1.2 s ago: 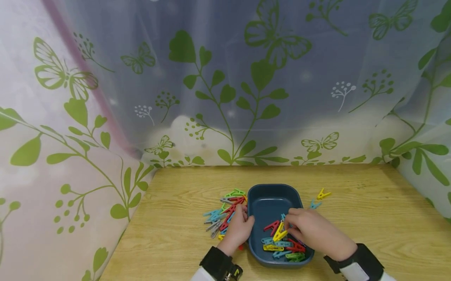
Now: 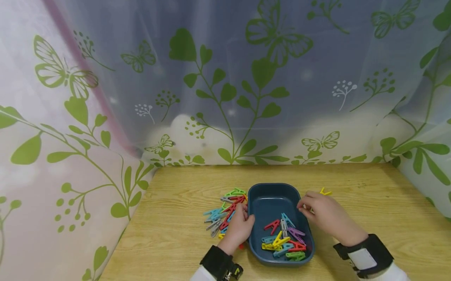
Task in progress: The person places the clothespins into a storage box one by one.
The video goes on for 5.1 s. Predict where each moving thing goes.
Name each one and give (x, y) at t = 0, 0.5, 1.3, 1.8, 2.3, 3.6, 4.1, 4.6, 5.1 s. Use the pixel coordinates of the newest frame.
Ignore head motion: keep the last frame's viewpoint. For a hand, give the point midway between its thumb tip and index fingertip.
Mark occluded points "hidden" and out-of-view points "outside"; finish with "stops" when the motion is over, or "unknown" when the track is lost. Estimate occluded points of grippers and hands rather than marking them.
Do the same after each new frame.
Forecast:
light blue clothespin: (315, 205) (315, 205) (315, 205) (314, 201) (300, 193) (272, 244) (261, 246) stops
right hand: (295, 207) (316, 197) (318, 201) (318, 197) (305, 194) (278, 237) (278, 237) (288, 220) (309, 201)

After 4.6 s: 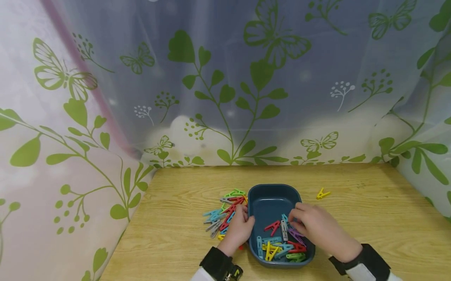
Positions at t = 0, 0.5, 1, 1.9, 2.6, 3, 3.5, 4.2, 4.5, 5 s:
yellow clothespin: (322, 194) (323, 194) (324, 194) (322, 195) (294, 195) (280, 224) (278, 234) stops
right hand: (288, 221) (309, 201) (324, 194) (325, 195) (299, 198) (286, 222) (283, 231) (281, 217) (289, 193) (298, 186)

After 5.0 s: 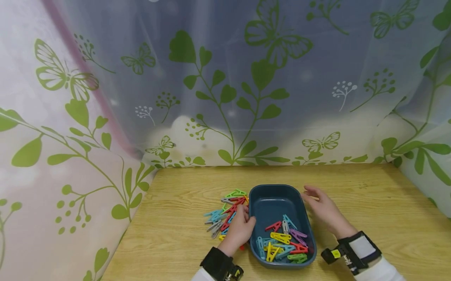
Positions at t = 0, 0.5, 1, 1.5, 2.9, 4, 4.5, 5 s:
left hand: (251, 209) (251, 210) (251, 209) (252, 209) (226, 213) (230, 218) stops
right hand: (299, 187) (298, 192) (297, 194) stops

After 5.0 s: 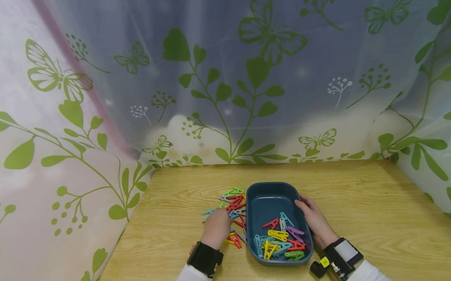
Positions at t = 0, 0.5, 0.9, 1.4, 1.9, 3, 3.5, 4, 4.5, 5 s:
red clothespin: hidden hidden (233, 214) (256, 213) (271, 233) (264, 254) stops
gray clothespin: (213, 227) (213, 227) (213, 227) (213, 227) (213, 227) (213, 227) (215, 227) (216, 226) (214, 225) (226, 213)
left hand: (229, 218) (229, 219) (233, 212) (254, 215) (269, 233) (264, 233) (238, 213) (217, 220) (214, 224) (225, 215)

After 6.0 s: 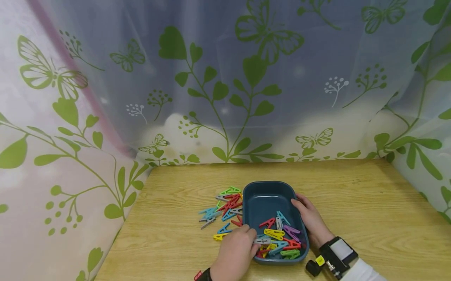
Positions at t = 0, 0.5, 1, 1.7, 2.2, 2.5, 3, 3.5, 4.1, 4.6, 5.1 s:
yellow clothespin: (219, 237) (219, 237) (219, 237) (219, 237) (227, 237) (227, 237) (228, 238) (220, 222) (249, 229) (255, 238) (251, 237)
left hand: (256, 240) (256, 240) (256, 238) (221, 225) (225, 236) (226, 238) (227, 241) (224, 234) (245, 232) (254, 241) (250, 234)

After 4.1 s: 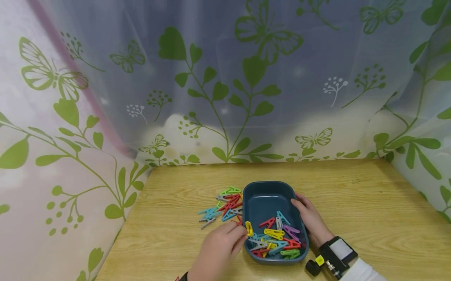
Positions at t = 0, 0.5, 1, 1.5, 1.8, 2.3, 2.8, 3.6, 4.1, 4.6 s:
yellow clothespin: (249, 229) (255, 237) (251, 237) (249, 237) (249, 237) (249, 237) (249, 237) (249, 237) hidden hidden
orange-red clothespin: (233, 241) (233, 241) (233, 241) (233, 241) (233, 241) (233, 241) (232, 241) (241, 226) (260, 235) (262, 237)
left hand: (245, 232) (254, 241) (250, 234) (246, 230) (237, 226) (227, 235) (225, 238) (234, 227) (251, 235) (255, 235)

